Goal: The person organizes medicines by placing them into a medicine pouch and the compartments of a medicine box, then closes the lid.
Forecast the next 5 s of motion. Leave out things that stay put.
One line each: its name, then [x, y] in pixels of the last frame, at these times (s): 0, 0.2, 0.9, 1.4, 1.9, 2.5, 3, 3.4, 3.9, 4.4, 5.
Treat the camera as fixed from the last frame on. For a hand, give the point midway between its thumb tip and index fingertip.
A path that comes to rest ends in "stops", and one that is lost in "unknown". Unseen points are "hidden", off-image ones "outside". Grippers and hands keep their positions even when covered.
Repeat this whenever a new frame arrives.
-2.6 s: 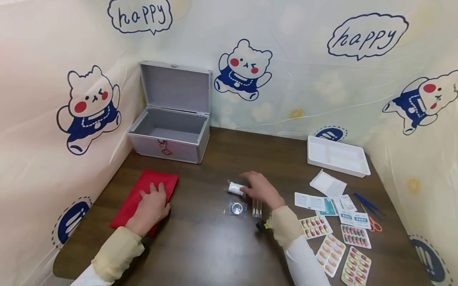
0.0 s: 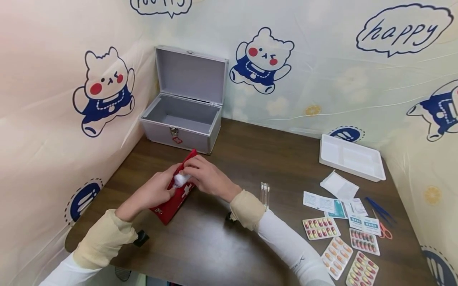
red first aid pouch: [175, 195] [175, 195] [178, 196] [179, 196] [180, 193] [181, 185] [182, 187] stops
white gauze roll: [180, 180] [181, 179] [184, 185] [186, 186] [187, 192] [190, 179] [189, 181] [190, 181] [189, 180] [191, 181] hidden
wrapped tape roll: [245, 204] [245, 204] [245, 204] [245, 204] [245, 204] [245, 204] [243, 204] [242, 207] [233, 190] [216, 178] [191, 177]
left hand: [174, 178] [174, 179] [172, 178] [169, 183] [168, 183] [167, 181] [163, 193] [162, 192] [161, 190] [163, 192] [164, 196]
right hand: [179, 176] [178, 176] [182, 181] [183, 181] [185, 194] [228, 184] [234, 200] [235, 206] [225, 188] [210, 176] [186, 173]

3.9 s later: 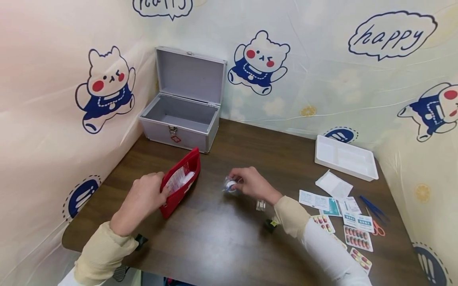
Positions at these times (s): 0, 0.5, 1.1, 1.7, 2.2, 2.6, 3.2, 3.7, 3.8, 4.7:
wrapped tape roll: [230, 186] [215, 173] [191, 171] [180, 183] hidden hidden hidden hidden hidden hidden
packet of cotton swabs: [261, 203] [261, 203] [261, 203] [261, 203] [261, 203] [261, 203] [261, 203] [260, 181] [259, 181] [250, 178]
right hand: [223, 186] [208, 173] [185, 169] [172, 181] [180, 176] [212, 165] [256, 184] [256, 192] [257, 193] [242, 182]

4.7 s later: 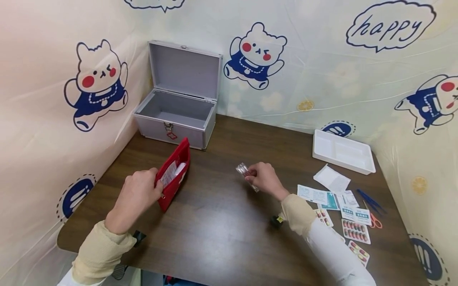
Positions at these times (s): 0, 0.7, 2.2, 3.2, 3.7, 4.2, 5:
packet of cotton swabs: [247, 176] [223, 166] [188, 163] [176, 170] [177, 166] stops
left hand: [154, 181] [154, 180] [154, 181] [155, 181] [156, 191] [155, 191] [149, 193]
right hand: [239, 178] [216, 170] [182, 157] [171, 163] [166, 196] [155, 200] [167, 189]

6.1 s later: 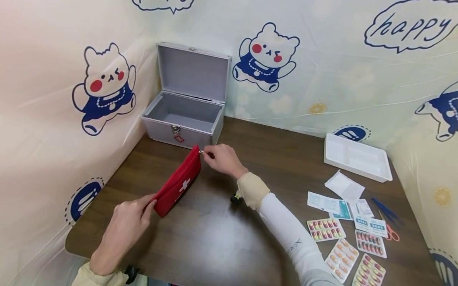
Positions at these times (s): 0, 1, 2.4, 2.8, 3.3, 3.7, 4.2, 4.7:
red first aid pouch: [180, 183] [177, 162] [190, 115] [189, 122] [195, 125] stops
left hand: [148, 200] [141, 170] [164, 105] [165, 113] [195, 117] [273, 151] [316, 148] [319, 151]
right hand: [198, 157] [196, 149] [198, 117] [199, 121] [241, 133] [318, 147] [385, 160] [380, 167]

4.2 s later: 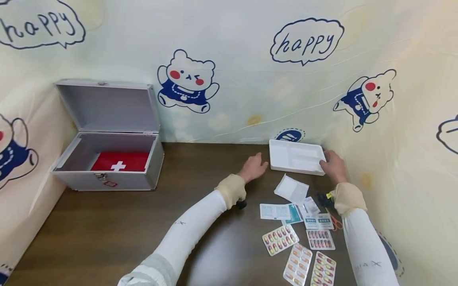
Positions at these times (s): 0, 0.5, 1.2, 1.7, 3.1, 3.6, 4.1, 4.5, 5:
white compartment tray: [297, 157] [294, 157] [244, 161] [223, 181] [214, 212] stops
blister pack of red-yellow capsules: [281, 239] [281, 239] [281, 239] [281, 239] [277, 235] [274, 233] [261, 223] [234, 220] [222, 225]
left hand: [257, 158] [262, 159] [210, 169] [183, 187] [169, 213] stops
right hand: [317, 158] [316, 163] [267, 170] [245, 184] [269, 232] [264, 231] [252, 218] [226, 217] [212, 221]

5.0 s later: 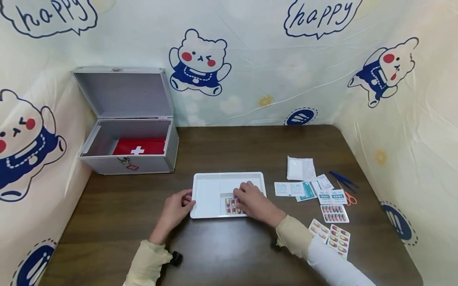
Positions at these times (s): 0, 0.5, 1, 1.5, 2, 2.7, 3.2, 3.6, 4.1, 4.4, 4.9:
blister pack of orange pills: [318, 232] [318, 232] [318, 232] [318, 232] [317, 238] [306, 221] [290, 215] [275, 210] [254, 206] [242, 206] [237, 205]
right hand: [229, 202] [240, 197] [294, 200] [308, 232] [307, 227] [296, 215] [281, 208] [267, 203] [247, 202] [237, 200] [230, 198]

